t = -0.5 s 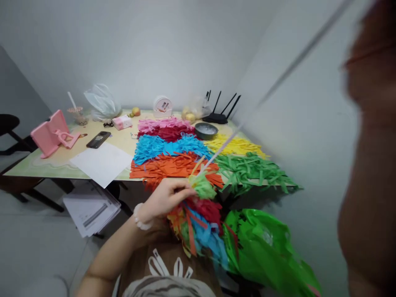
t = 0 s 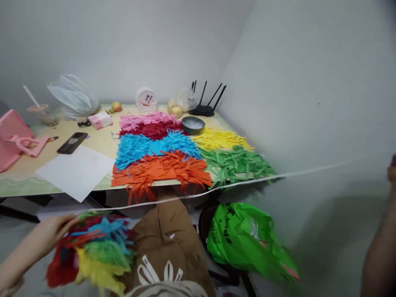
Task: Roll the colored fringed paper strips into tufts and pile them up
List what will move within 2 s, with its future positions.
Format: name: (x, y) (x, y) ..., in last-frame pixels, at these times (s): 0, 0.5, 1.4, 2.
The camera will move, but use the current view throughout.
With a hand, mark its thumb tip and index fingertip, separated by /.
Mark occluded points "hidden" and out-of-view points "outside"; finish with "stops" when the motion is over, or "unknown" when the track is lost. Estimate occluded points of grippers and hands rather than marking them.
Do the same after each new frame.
multicolored paper tassel bundle on a white string: (94, 252) (103, 230) (152, 206) (155, 213)
left hand: (81, 220)/(80, 228) (111, 213)/(108, 225) (131, 215)/(131, 223) (126, 218)/(124, 227)

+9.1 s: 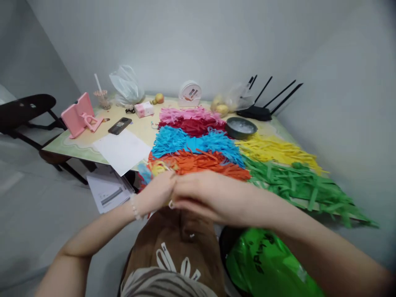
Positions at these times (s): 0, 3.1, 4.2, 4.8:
multicolored paper tassel bundle on a white string: (158, 175) (109, 177) (143, 160) (145, 152)
left hand: (178, 189)/(185, 187) (112, 154)/(112, 157) (118, 160)/(117, 157) (94, 197)/(90, 199)
right hand: (177, 198)/(180, 207) (157, 171)/(159, 178) (149, 152)/(145, 148) (153, 163)/(152, 150)

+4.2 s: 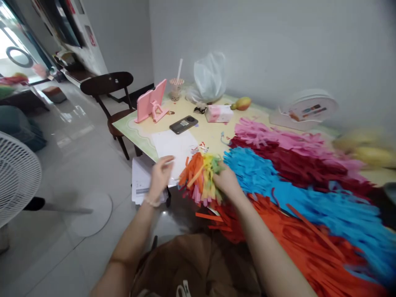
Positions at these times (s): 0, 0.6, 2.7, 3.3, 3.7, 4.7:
multicolored paper tassel bundle on a white string: (202, 177) (212, 166) stops
white printed cardboard packaging envelope: (144, 180) (144, 180) (274, 269) outside (270, 265) (280, 284)
left hand: (173, 161)/(172, 157) (135, 179)/(130, 178) unknown
right hand: (212, 168)/(208, 160) (238, 210)/(243, 190) outside/(339, 287) outside outside outside

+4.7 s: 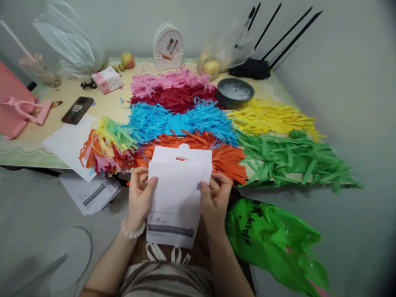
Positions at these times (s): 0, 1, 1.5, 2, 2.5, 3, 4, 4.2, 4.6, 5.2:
white printed cardboard packaging envelope: (176, 196) (176, 200) (176, 199) (178, 203) (178, 205) (174, 212) (173, 215) stops
left hand: (156, 179)/(148, 174) (151, 176)/(147, 178) (152, 177)/(145, 178) (154, 182)/(150, 179) (156, 182)/(155, 178) (147, 183)/(163, 186) (170, 185)/(170, 186) (175, 182)/(174, 179) (170, 184)/(178, 182) (168, 180)/(169, 175)
right hand: (202, 181)/(210, 175) (206, 182)/(208, 185) (206, 183)/(209, 177) (207, 181)/(203, 178) (206, 185)/(202, 181) (198, 187)/(189, 189) (192, 189)/(180, 191) (193, 186)/(182, 189) stops

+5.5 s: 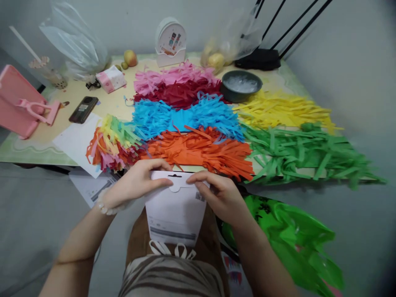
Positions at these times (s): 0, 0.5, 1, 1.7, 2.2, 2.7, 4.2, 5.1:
white printed cardboard packaging envelope: (176, 208) (165, 187) (153, 193) (148, 196) (146, 198) (149, 200) (71, 205) (75, 207)
left hand: (173, 180)/(171, 174) (172, 163)/(170, 158) (166, 161)/(159, 166) (162, 169)/(155, 173) (161, 172)/(153, 180) (165, 174)/(158, 182) (73, 182)/(79, 190) (80, 179)/(82, 189)
right hand: (197, 183)/(187, 183) (182, 175)/(186, 178) (181, 177)/(182, 169) (183, 185)/(181, 174) (181, 188)/(176, 178) (186, 188)/(176, 174) (83, 156)/(75, 156) (86, 163)/(79, 164)

